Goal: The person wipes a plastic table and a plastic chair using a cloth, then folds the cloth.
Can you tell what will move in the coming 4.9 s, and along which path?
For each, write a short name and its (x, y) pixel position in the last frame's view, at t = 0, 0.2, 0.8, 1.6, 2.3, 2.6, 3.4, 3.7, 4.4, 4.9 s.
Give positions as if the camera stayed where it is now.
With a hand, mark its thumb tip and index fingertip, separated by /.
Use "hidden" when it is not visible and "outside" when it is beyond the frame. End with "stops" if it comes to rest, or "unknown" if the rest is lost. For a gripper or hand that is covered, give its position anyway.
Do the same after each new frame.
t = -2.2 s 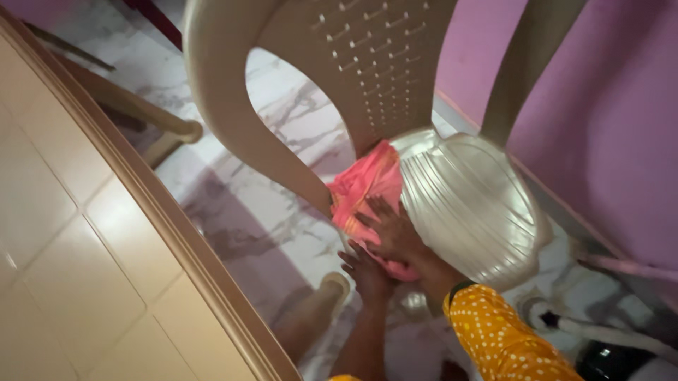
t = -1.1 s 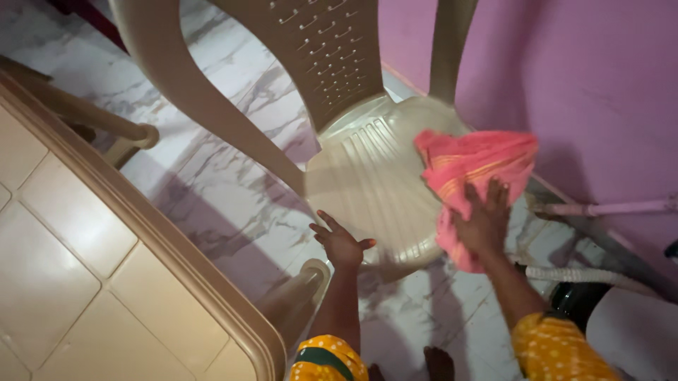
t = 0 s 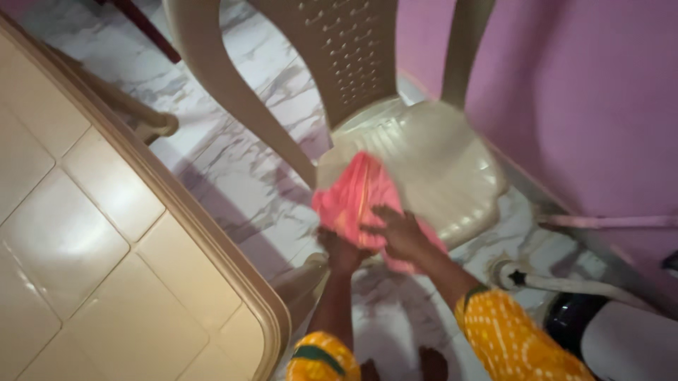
coral pink wiping cloth: (362, 206) (403, 243) (505, 235) (470, 310) (461, 295) (474, 277) (429, 228) (355, 188) (180, 97) (241, 117)
left hand: (376, 246)/(322, 219) (375, 258)/(346, 231) (396, 286)/(389, 244) (402, 289)/(393, 245) (412, 280)/(403, 259) (435, 248)/(445, 248) (416, 207)/(380, 178) (340, 170)/(312, 136) (187, 75)/(98, 51) (250, 92)/(212, 63)
right hand: (391, 248)/(363, 226) (429, 287)/(402, 269) (513, 239)/(514, 225) (473, 281)/(451, 269) (455, 293)/(442, 282) (478, 285)/(469, 245) (561, 180)/(542, 161) (524, 132)/(507, 113) (446, 5)/outside outside

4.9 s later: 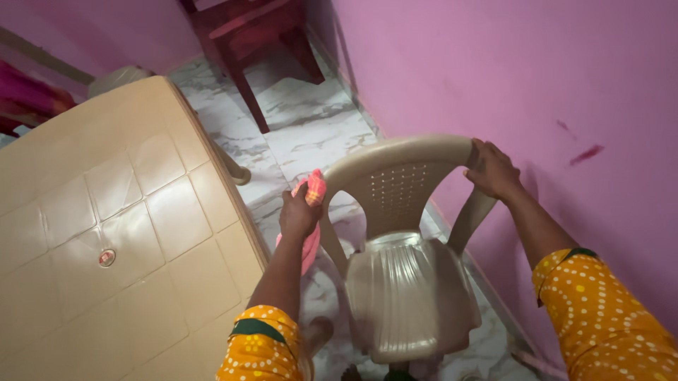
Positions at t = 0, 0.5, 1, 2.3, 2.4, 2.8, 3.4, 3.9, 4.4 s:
coral pink wiping cloth: (310, 217) (312, 215) (293, 168) (282, 122) (285, 123) (290, 193) (305, 204) (293, 209) (293, 223)
beige plastic chair: (397, 243) (394, 244) (395, 190) (358, 208) (363, 204) (381, 198) (372, 193) (355, 185) (315, 171)
left hand: (321, 205)/(306, 181) (319, 203)/(306, 195) (301, 145)/(280, 125) (285, 131)/(284, 108) (292, 132)/(283, 116) (279, 185)/(277, 169) (296, 199)/(293, 183) (288, 205)/(279, 187) (290, 212)/(278, 197)
right hand: (464, 174)/(480, 136) (465, 166)/(476, 146) (506, 124)/(524, 98) (431, 175)/(451, 167) (433, 168)/(453, 162) (456, 158)/(475, 154) (437, 153)/(453, 150) (409, 147)/(425, 145) (347, 151)/(361, 144)

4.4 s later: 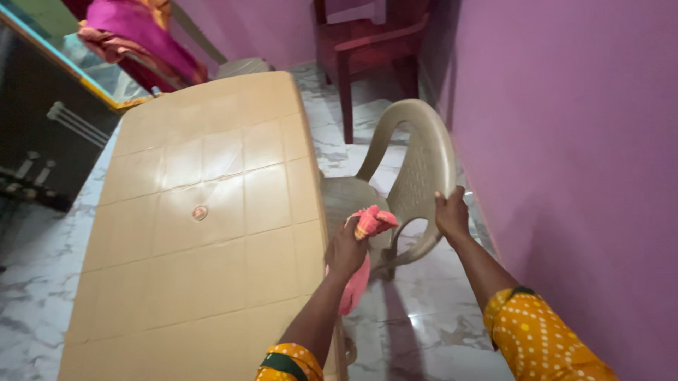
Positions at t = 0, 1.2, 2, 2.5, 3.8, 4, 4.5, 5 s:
coral pink wiping cloth: (364, 246) (365, 300) (238, 359) outside outside outside outside outside
beige plastic chair: (394, 201) (379, 201) (379, 201) (379, 201) hidden hidden hidden hidden
left hand: (365, 233)/(359, 215) (367, 280)/(363, 259) (215, 345)/(204, 325) outside outside outside outside outside
right hand: (438, 194)/(453, 192) (426, 236)/(428, 243) (274, 332)/(275, 293) outside (19, 345)/(7, 321) (10, 319)/(6, 296) outside (24, 175)/(35, 164)

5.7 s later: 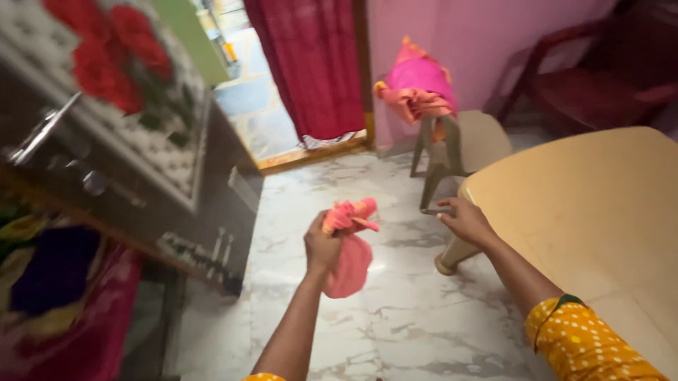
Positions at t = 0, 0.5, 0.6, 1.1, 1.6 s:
coral pink wiping cloth: (347, 246) (343, 173) (343, 156) (382, 124) (457, 114)
magenta and orange sari: (416, 85) (416, 85) (416, 85) (416, 85) (400, 104)
left hand: (346, 222)/(338, 210) (343, 155)/(340, 143) (344, 141)/(343, 129) (380, 101)/(382, 94) (396, 96)/(375, 77)
right hand: (439, 216)/(440, 203) (446, 177)/(450, 167) (442, 165)/(448, 157) (388, 134)/(405, 102) (457, 118)/(472, 105)

